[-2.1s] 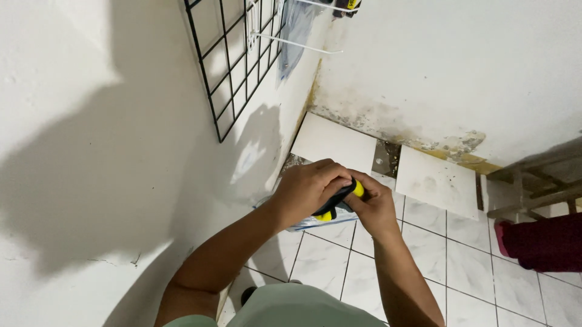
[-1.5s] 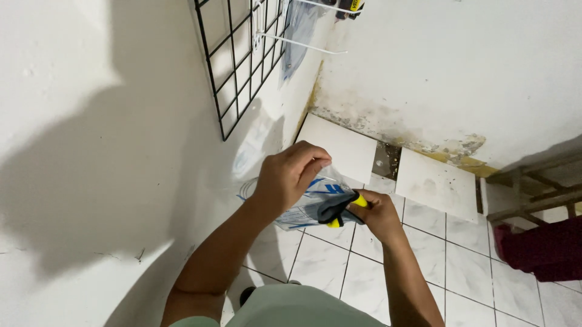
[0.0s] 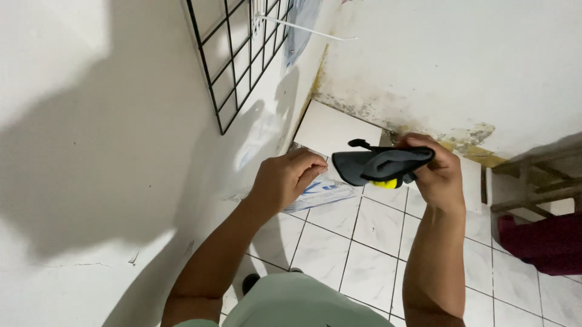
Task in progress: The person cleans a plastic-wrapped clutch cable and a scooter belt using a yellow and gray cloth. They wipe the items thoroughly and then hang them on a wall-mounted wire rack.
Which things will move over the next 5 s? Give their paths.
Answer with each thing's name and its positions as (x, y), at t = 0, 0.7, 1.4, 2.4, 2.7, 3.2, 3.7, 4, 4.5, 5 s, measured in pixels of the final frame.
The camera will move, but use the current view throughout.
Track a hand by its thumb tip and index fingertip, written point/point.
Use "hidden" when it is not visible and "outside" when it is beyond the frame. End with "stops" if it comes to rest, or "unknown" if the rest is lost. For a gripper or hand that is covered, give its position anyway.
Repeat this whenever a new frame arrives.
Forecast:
plastic-wrapped clutch cable: (316, 193) (311, 225) (308, 189) (340, 154) (327, 161) (324, 173) (315, 160) (310, 166) (316, 166) (320, 159)
yellow and gray cloth: (380, 165) (326, 196) (342, 204) (352, 199) (342, 202) (341, 210) (308, 211) (322, 209) (336, 211) (337, 212)
left hand: (322, 169)/(321, 166) (333, 174)/(333, 169) (324, 140)/(325, 136) (285, 192)/(290, 177) (273, 199)/(275, 189) (273, 204)/(275, 200) (274, 208)/(277, 205) (275, 212)/(273, 211) (273, 216)/(263, 208) (270, 196)/(282, 179)
right hand: (406, 163)/(409, 143) (330, 199)/(328, 193) (354, 204)/(351, 202) (382, 190)/(374, 194) (372, 192)/(362, 197) (364, 201)/(358, 198) (319, 224)/(322, 205) (329, 215)/(337, 201) (350, 212)/(350, 206) (354, 207)/(350, 202)

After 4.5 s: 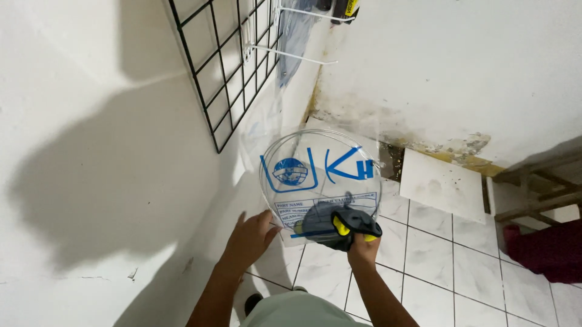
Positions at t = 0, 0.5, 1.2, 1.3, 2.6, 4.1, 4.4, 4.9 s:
plastic-wrapped clutch cable: (320, 180) (323, 172) (307, 168) (307, 170) (311, 172) (310, 153) (317, 151) (332, 145)
yellow and gray cloth: (341, 224) (342, 225) (358, 220) (365, 220) (367, 221) (406, 197) (370, 211) (398, 184)
left hand: (278, 230)/(269, 222) (274, 210)/(287, 193) (262, 186)/(263, 165) (261, 188)/(263, 163) (259, 194)/(268, 164) (247, 164)/(260, 138) (252, 162)/(264, 137) (277, 163)/(296, 133)
right hand: (356, 225)/(355, 219) (359, 220)/(355, 215) (376, 212)/(366, 209) (382, 214)/(372, 209) (379, 218)/(374, 209) (408, 209)/(412, 200) (380, 205)/(387, 189) (379, 220)/(392, 200)

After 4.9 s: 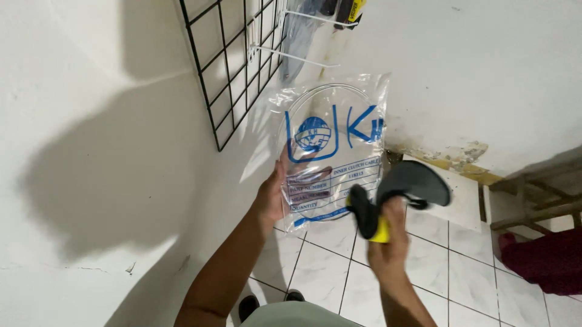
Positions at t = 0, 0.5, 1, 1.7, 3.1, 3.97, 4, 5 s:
plastic-wrapped clutch cable: (331, 151) (360, 151) (340, 147) (333, 151) (322, 167) (310, 148) (309, 148) (340, 153)
yellow and gray cloth: (393, 193) (342, 187) (326, 188) (353, 191) (375, 144) (354, 206) (356, 206) (329, 199)
left hand: (276, 165)/(296, 138) (300, 175)/(327, 160) (266, 171)/(307, 172) (287, 181)/(291, 141) (285, 188)/(296, 159) (272, 176)/(279, 147) (271, 176)/(279, 147) (293, 182)/(299, 171)
right hand: (373, 227)/(387, 207) (302, 225)/(311, 192) (290, 227)/(293, 193) (308, 222)/(323, 190) (334, 171)/(345, 136) (320, 233)/(330, 202) (324, 230)/(333, 201) (297, 240)/(299, 208)

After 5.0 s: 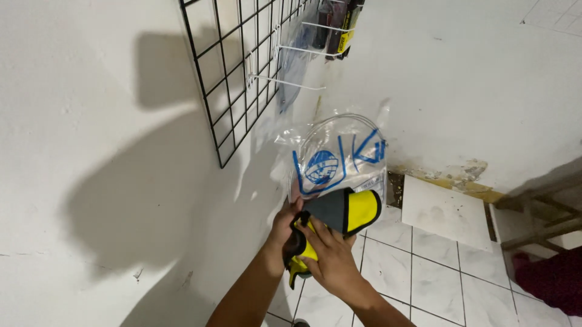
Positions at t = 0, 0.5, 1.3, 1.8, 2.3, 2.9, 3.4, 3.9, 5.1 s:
plastic-wrapped clutch cable: (338, 173) (343, 170) (312, 175) (292, 146) (293, 230) (274, 172) (277, 173) (301, 175) (290, 170)
yellow and gray cloth: (331, 217) (327, 218) (334, 199) (289, 184) (285, 160) (316, 208) (324, 215) (334, 210) (354, 209)
left hand: (295, 204)/(301, 192) (294, 194)/(306, 174) (274, 207)/(282, 183) (255, 208)/(259, 195) (242, 213)/(242, 188) (233, 204)/(241, 189) (233, 204)/(237, 193) (248, 203)/(251, 176) (257, 177)/(257, 147)
right hand: (303, 261)/(302, 228) (299, 258)/(302, 228) (310, 228)/(313, 196) (271, 226)/(264, 196) (264, 202)/(258, 164) (307, 220)/(308, 191) (326, 221)/(327, 192) (346, 208)/(344, 200) (353, 228)/(360, 209)

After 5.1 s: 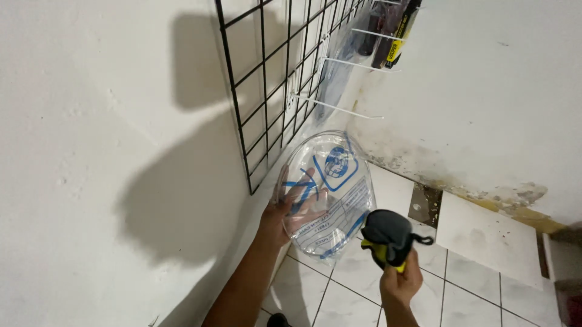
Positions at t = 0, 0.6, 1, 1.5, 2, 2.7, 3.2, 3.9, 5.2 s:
plastic-wrapped clutch cable: (325, 195) (347, 169) (349, 164) (326, 240) (329, 232) (330, 243) (370, 214) (332, 203) (347, 194)
yellow and gray cloth: (389, 238) (336, 198) (330, 196) (346, 176) (357, 167) (349, 170) (339, 189) (369, 159) (395, 228)
left hand: (289, 203)/(290, 167) (295, 201)/(310, 197) (292, 194)/(307, 193) (296, 193)/(312, 184) (297, 191)/(318, 192) (300, 206)/(320, 194) (302, 204)/(310, 204) (294, 191)/(317, 178) (299, 189)/(303, 180)
right hand: (387, 259)/(397, 239) (301, 229)/(308, 195) (300, 226)/(304, 192) (318, 208)/(320, 175) (329, 198)/(328, 168) (325, 209)/(322, 171) (321, 224)/(315, 202) (367, 164)/(365, 150) (410, 227)/(408, 222)

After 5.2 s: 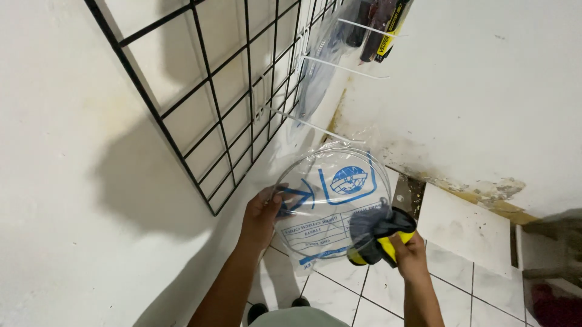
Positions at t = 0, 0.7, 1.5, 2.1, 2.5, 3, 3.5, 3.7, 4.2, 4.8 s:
plastic-wrapped clutch cable: (331, 200) (310, 236) (310, 224) (304, 232) (309, 229) (315, 219) (312, 203) (304, 224) (292, 254) (289, 258)
yellow and gray cloth: (380, 234) (342, 219) (369, 209) (329, 234) (355, 222) (391, 209) (364, 213) (404, 193) (356, 97) (298, 133)
left hand: (278, 197)/(284, 186) (306, 233)/(312, 226) (285, 223)/(294, 211) (301, 231)/(308, 229) (277, 222)/(293, 219) (258, 211)/(276, 209) (246, 208)/(266, 210) (241, 229)/(252, 227) (247, 261)/(252, 262) (244, 264)/(256, 261)
right hand: (395, 235)/(393, 229) (326, 250)/(340, 221) (380, 213)/(382, 195) (329, 234)/(325, 222) (364, 223)/(361, 208) (403, 209)/(403, 208) (365, 208)/(367, 198) (426, 189)/(419, 189) (400, 70)/(384, 55) (295, 120)/(300, 88)

